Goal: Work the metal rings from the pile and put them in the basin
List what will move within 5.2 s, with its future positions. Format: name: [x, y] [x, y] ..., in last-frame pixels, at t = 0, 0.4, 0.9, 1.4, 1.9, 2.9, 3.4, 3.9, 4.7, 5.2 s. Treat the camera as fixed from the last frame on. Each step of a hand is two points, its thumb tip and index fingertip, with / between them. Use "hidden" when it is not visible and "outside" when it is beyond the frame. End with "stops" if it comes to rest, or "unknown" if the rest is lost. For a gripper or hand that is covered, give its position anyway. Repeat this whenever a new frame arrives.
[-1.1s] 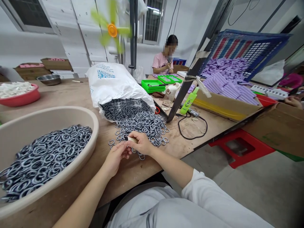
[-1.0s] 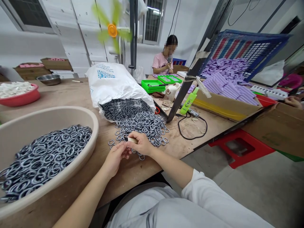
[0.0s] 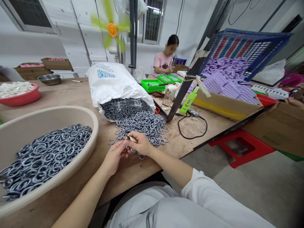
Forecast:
small trimming knife with pale handle: [133, 139] [132, 139] [132, 139] [132, 139] [131, 138] [135, 156] [134, 162] [138, 156] [126, 149] [133, 155]
bunch of gray metal rings: [126, 144] [126, 143] [126, 143] [126, 143] [126, 143] [128, 159] [126, 167] [132, 173] [113, 173] [122, 165]
left hand: [129, 141]/[129, 146] [129, 142]/[129, 146] [129, 141]/[129, 145] [129, 142]/[129, 146] [129, 141]/[129, 145] [132, 155]/[131, 164] [126, 159]/[127, 171] [131, 164]/[131, 177] [112, 163]/[114, 163] [124, 159]/[126, 161]
right hand: [124, 144]/[126, 141] [124, 143]/[126, 141] [124, 143]/[125, 141] [124, 143]/[125, 141] [124, 144]/[125, 142] [126, 169]/[130, 160] [131, 166]/[133, 165] [135, 155]/[140, 161] [126, 151]/[126, 148] [126, 158]/[127, 159]

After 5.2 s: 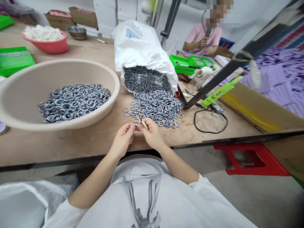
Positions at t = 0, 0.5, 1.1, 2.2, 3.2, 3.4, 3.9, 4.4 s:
small trimming knife with pale handle: [145, 125] [145, 130] [146, 131] [151, 131] [150, 131] [150, 128] [146, 131] [150, 126]
bunch of gray metal rings: [133, 129] [138, 130] [140, 133] [145, 130] [143, 132] [144, 129] [141, 131] [145, 134]
left hand: [137, 124]/[138, 128] [139, 128]/[137, 138] [144, 131]/[139, 139] [149, 128]/[144, 135] [147, 127]/[143, 135] [147, 126]/[143, 134] [144, 124]/[141, 133] [147, 130]/[142, 139]
right hand: [138, 125]/[139, 127] [136, 136]/[135, 128] [139, 135]/[139, 132] [144, 132]/[143, 130] [142, 133]/[142, 129] [143, 129]/[144, 132] [144, 133]/[148, 137] [149, 124]/[153, 132]

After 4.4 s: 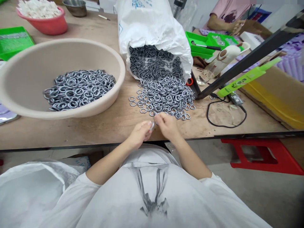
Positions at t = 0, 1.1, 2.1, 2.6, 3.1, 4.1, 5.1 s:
small trimming knife with pale handle: [157, 118] [157, 116] [154, 107] [151, 106] [153, 118] [149, 125] [154, 117]
bunch of gray metal rings: [152, 126] [145, 124] [140, 128] [132, 126] [146, 123] [143, 126] [143, 131]
left hand: [154, 122]/[148, 131] [148, 116]/[146, 124] [144, 120]/[144, 130] [137, 114]/[136, 118] [149, 118]/[148, 125] [147, 118]/[143, 126] [148, 119]/[148, 128]
right hand: [155, 116]/[160, 124] [149, 118]/[145, 116] [149, 109]/[152, 109] [152, 109]/[153, 107] [145, 119]/[147, 118] [145, 128]/[153, 133] [148, 117]/[147, 121]

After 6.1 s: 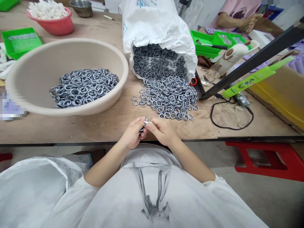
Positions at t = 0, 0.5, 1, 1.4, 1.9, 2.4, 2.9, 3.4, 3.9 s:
small trimming knife with pale handle: [149, 123] [142, 102] [152, 101] [152, 119] [148, 125] [154, 111] [143, 103] [157, 115] [154, 116]
bunch of gray metal rings: [143, 126] [131, 124] [131, 125] [143, 123] [142, 126] [142, 130] [128, 123] [144, 128] [145, 131]
left hand: [148, 117]/[144, 124] [135, 115]/[138, 114] [137, 111]/[134, 116] [145, 115]/[143, 124] [146, 116]/[143, 125] [147, 121]/[143, 131] [131, 114]/[134, 112] [147, 117]/[147, 125] [150, 119]/[147, 127]
right hand: [146, 125]/[151, 133] [141, 104]/[142, 100] [147, 103]/[148, 105] [144, 121]/[146, 118] [145, 128]/[147, 133] [151, 111]/[154, 119] [145, 104]/[144, 103] [146, 111]/[149, 116] [146, 119]/[147, 117]

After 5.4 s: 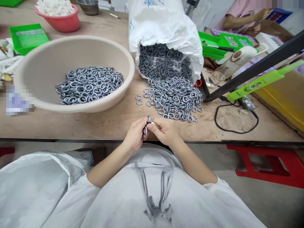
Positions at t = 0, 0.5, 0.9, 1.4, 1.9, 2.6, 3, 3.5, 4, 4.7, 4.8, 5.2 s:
small trimming knife with pale handle: [152, 123] [145, 103] [156, 109] [157, 117] [152, 122] [165, 110] [163, 115] [151, 97] [148, 112] [157, 110] [158, 110] [144, 97]
bunch of gray metal rings: [146, 127] [138, 126] [140, 123] [147, 128] [146, 126] [147, 132] [148, 132] [130, 110] [139, 116] [144, 124] [145, 124] [86, 78]
gray metal ring: hidden hidden [147, 110] [143, 122] [148, 118] hidden hidden hidden hidden hidden hidden hidden
left hand: [152, 119]/[147, 129] [143, 117]/[144, 116] [142, 111]/[143, 115] [154, 117]/[151, 122] [152, 116]/[148, 122] [155, 122]/[151, 130] [157, 123]/[151, 133] [136, 95]/[134, 106] [148, 104]/[142, 114] [155, 111]/[149, 121] [155, 112]/[151, 122] [102, 66]/[106, 75]
right hand: [150, 121]/[157, 129] [146, 105]/[147, 103] [148, 109]/[148, 113] [148, 120]/[147, 116] [149, 125]/[152, 128] [160, 111]/[162, 119] [154, 113]/[154, 121] [149, 96]/[147, 104] [145, 115]/[150, 120] [148, 115]/[150, 109] [147, 115]/[150, 115] [139, 100]/[141, 101]

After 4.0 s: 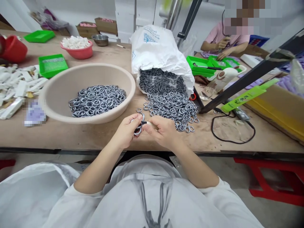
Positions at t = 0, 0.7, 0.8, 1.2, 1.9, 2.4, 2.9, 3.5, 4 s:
small trimming knife with pale handle: [147, 123] [154, 121] [155, 121] [144, 110] [152, 118] [157, 130] [152, 131] [159, 121] [157, 121]
bunch of gray metal rings: [139, 127] [143, 133] [144, 133] [98, 97] hidden hidden hidden hidden hidden
gray metal ring: hidden hidden hidden hidden [145, 120] [149, 127] [148, 128] [151, 138] [138, 132]
left hand: [146, 116]/[141, 125] [152, 122]/[147, 130] [153, 123]/[149, 131] [111, 88]/[113, 94] [128, 111]/[128, 110] [153, 128]/[153, 134] [151, 126]/[147, 134] [151, 133]/[148, 146] [141, 130]/[143, 129]
right hand: [143, 125]/[149, 130] [146, 125]/[149, 120] [145, 126]/[148, 125] [140, 112]/[142, 113] [145, 120]/[146, 123] [147, 133]/[148, 127] [151, 131]/[149, 138] [155, 120]/[157, 128] [150, 121]/[149, 125]

